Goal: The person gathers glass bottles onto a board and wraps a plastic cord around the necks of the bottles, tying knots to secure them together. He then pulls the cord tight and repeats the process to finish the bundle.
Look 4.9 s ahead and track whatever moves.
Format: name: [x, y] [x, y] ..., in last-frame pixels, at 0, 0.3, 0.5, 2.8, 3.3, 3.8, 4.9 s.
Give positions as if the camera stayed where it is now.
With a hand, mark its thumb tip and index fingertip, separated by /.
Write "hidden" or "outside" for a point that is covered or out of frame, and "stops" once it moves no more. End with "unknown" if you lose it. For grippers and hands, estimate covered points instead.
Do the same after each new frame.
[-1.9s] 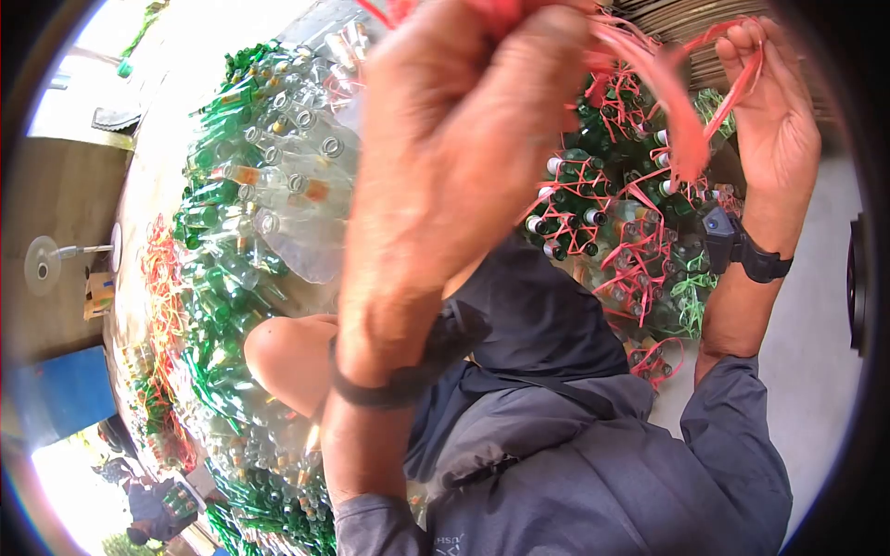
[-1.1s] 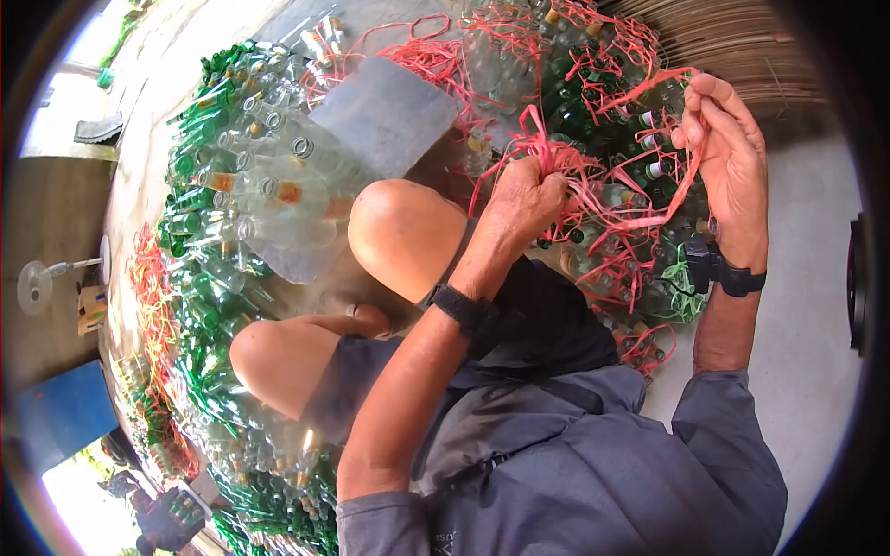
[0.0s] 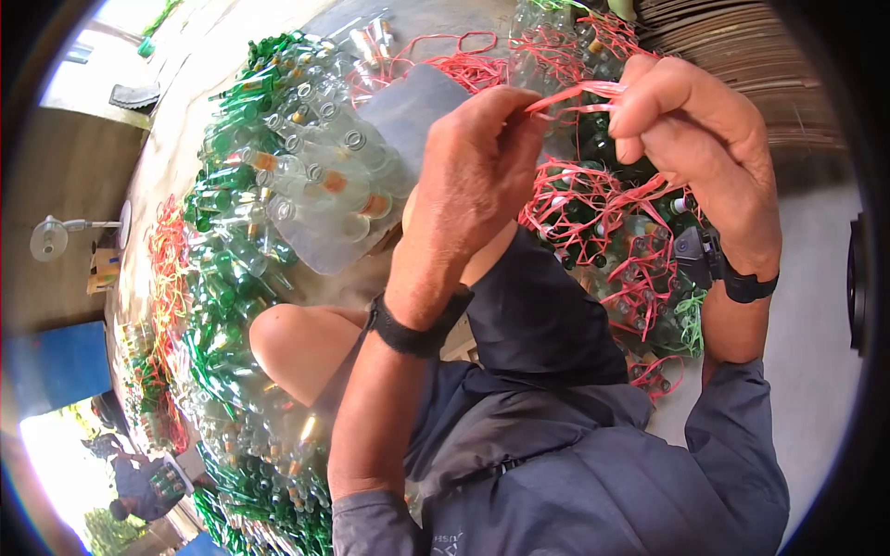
red plastic cord: [573, 195] [538, 198] [520, 201] hidden hidden [540, 211] [274, 118]
left hand: [538, 126]/[535, 111] [405, 175]/[409, 173] [339, 210]/[346, 210] unknown
right hand: [658, 121]/[624, 121] [610, 83]/[567, 73] [557, 77]/[518, 67] unknown

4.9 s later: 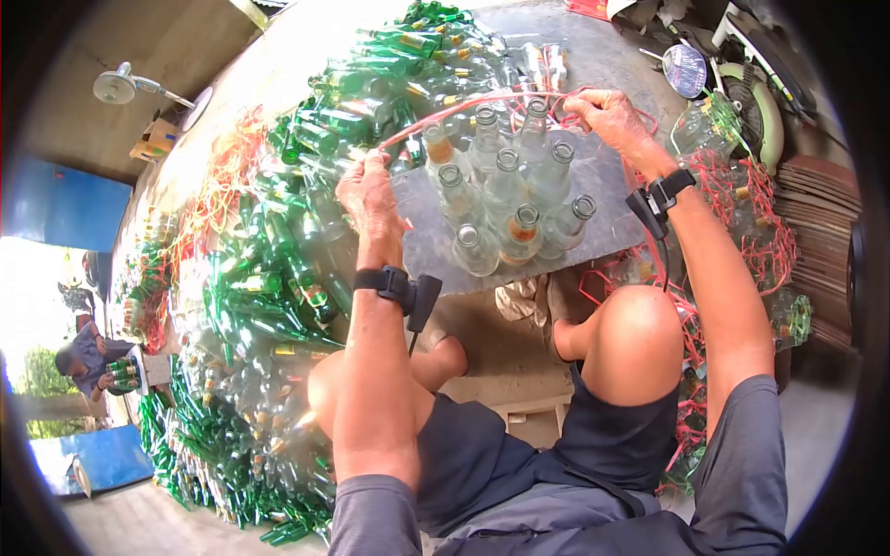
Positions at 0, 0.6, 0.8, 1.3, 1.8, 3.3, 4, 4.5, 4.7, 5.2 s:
red plastic cord: [473, 103] [433, 195] [435, 205] [439, 223] [444, 242] [589, 256] [579, 261] [561, 261] stops
left hand: [373, 151]/[383, 158] [424, 204]/[430, 214] [428, 215]/[433, 224] [437, 230]/[444, 238] [447, 250]/[449, 264] [534, 281]/[543, 285] [560, 263]/[570, 266] [560, 258]/[567, 265] [562, 259]/[569, 267] [567, 258]/[577, 264]
right hand: [567, 102]/[573, 120] [550, 158]/[553, 164] [550, 168]/[551, 172] [565, 195]/[564, 211] [580, 226]/[584, 243] [599, 280]/[598, 292] [584, 288]/[579, 305] [576, 303]/[576, 313] [581, 276]/[569, 295] [578, 259]/[569, 275]

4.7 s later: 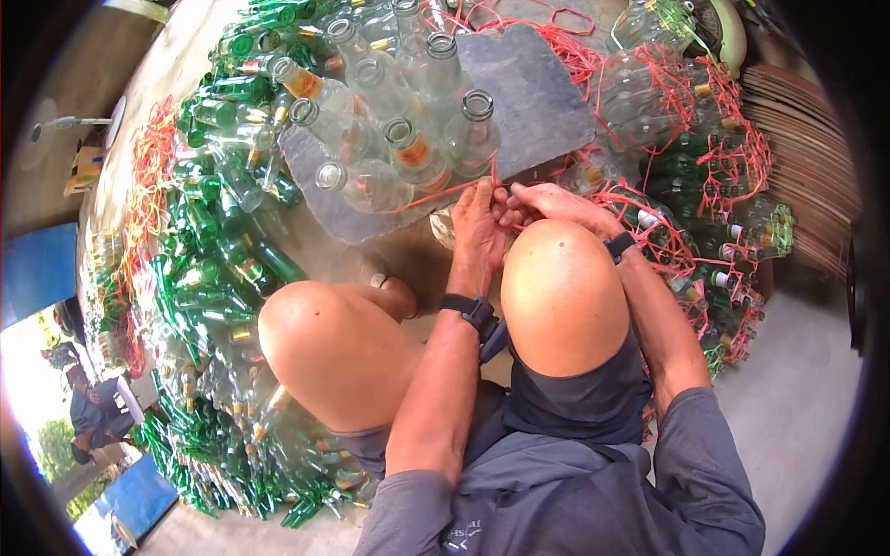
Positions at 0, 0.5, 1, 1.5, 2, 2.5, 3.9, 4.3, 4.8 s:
red plastic cord: [484, 179] [485, 179] [486, 182] [491, 182] [501, 173] [497, 171] [499, 175] [485, 169] [483, 166]
left hand: [486, 175]/[496, 183] [491, 173]/[505, 179] [493, 174]/[506, 182] [495, 176]/[502, 177] [504, 178]/[504, 172] [507, 172]/[508, 168] [497, 170]/[501, 177] [487, 171]/[487, 177] [487, 171]/[487, 175]
right hand: [511, 192]/[503, 215] [505, 172]/[499, 192] [502, 171]/[505, 187] [519, 168]/[517, 177] [519, 169]/[516, 177] [506, 153]/[505, 162] [522, 167]/[533, 167] [508, 140]/[522, 139] [521, 147]/[520, 139]

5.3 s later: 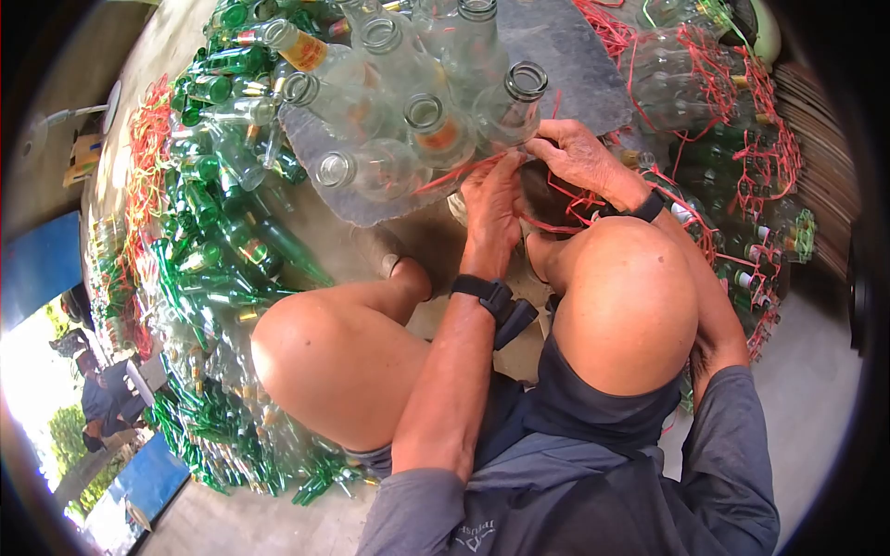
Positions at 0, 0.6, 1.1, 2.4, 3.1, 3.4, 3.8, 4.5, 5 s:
left hand: [515, 152]/[517, 155] [513, 149]/[515, 158] [515, 155]/[513, 157] [520, 163]/[535, 172] [516, 159]/[519, 165] [514, 168]/[515, 168] [516, 166]/[519, 169] [516, 168]/[514, 160] [518, 165]/[522, 158]
right hand: [533, 144]/[534, 149] [535, 133]/[542, 139] [532, 134]/[540, 140] [526, 153]/[529, 166] [530, 156]/[536, 166] [527, 159]/[537, 169] [525, 161]/[538, 169] [525, 160]/[531, 172] [523, 159]/[527, 172]

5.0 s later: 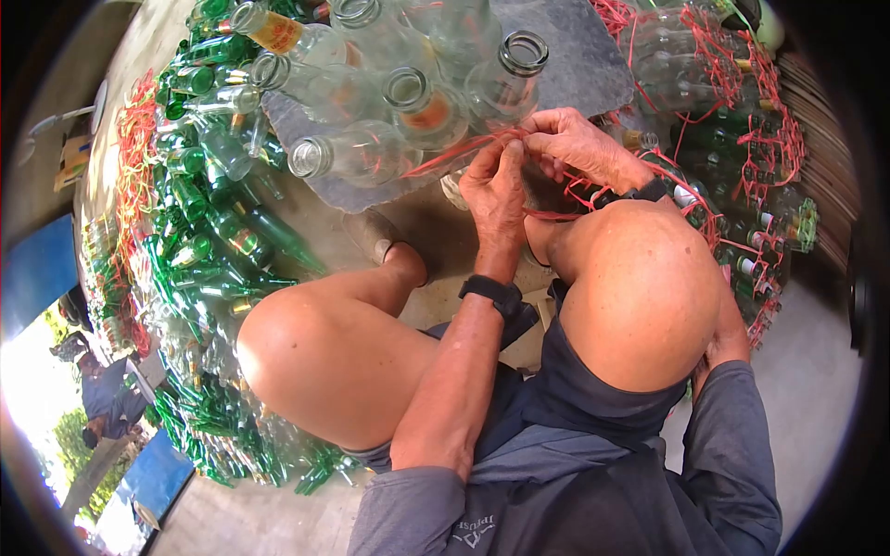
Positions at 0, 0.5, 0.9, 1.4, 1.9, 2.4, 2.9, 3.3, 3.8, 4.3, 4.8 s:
red plastic cord: [506, 133] [506, 135] [506, 135] [508, 134] [506, 135] [507, 137] [512, 134] [509, 134] [515, 134] [516, 134] [523, 146]
left hand: [514, 145]/[518, 137] [515, 144]/[516, 141] [514, 138]/[518, 139] [519, 140]/[522, 140] [519, 142]/[522, 141] [523, 138]/[525, 137] [514, 148]/[522, 155] [512, 151]/[517, 154] [523, 157]/[532, 167] [530, 170]/[537, 163] [553, 188]/[551, 166]
right hand: [520, 139]/[524, 152] [521, 144]/[523, 155] [531, 147]/[528, 149] [536, 132]/[528, 133] [532, 136]/[525, 143] [526, 130]/[533, 146] [536, 98]/[542, 116] [539, 94]/[543, 113] [561, 153]/[557, 166] [596, 191]/[583, 194] [637, 177]/[626, 184]

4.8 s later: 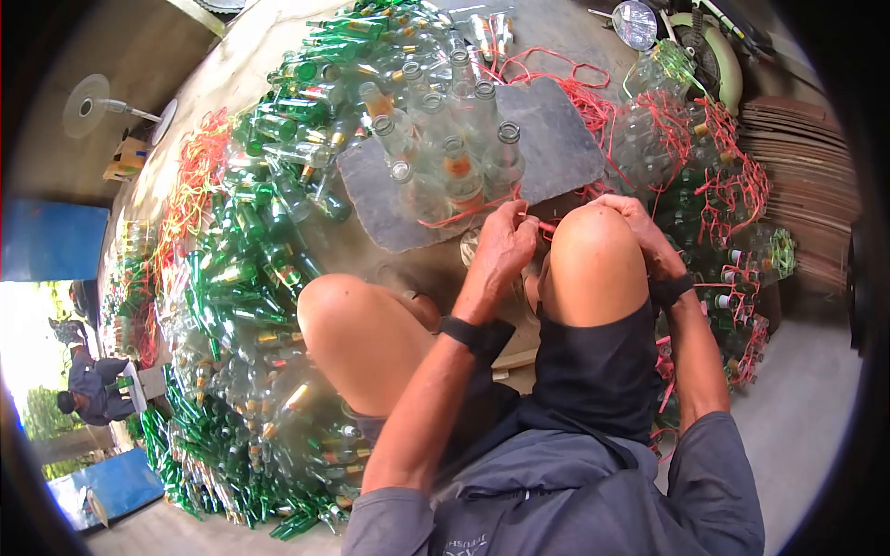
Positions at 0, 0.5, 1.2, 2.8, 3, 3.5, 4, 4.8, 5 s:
left hand: [534, 216]/[535, 209] [428, 155]/[424, 133] [462, 159]/[451, 133] [464, 153]/[455, 130] [465, 153]/[455, 127] [465, 159]/[448, 120] [471, 167]/[452, 129] stops
right hand: [592, 210]/[586, 218] [599, 125]/[586, 128] [417, 62]/[412, 49] [767, 95]/[767, 83] unknown

